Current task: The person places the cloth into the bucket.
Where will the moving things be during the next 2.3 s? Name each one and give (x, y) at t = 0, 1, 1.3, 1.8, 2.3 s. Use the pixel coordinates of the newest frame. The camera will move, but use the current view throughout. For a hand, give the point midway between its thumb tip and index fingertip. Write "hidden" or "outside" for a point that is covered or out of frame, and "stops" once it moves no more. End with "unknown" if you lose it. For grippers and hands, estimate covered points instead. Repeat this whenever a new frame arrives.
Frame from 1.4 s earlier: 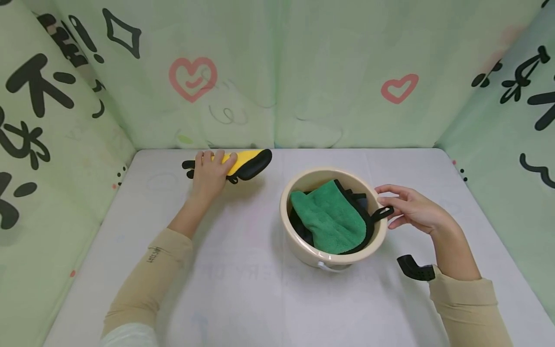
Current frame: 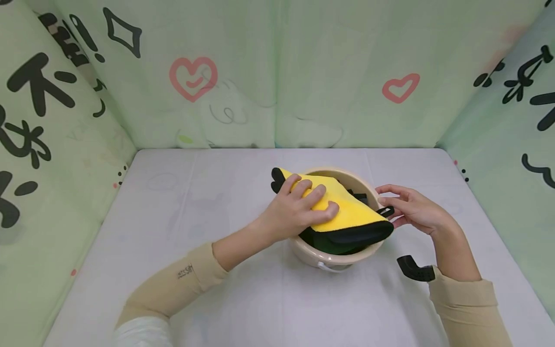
left hand: (330, 203) (341, 215) (341, 221) (338, 234) (341, 235)

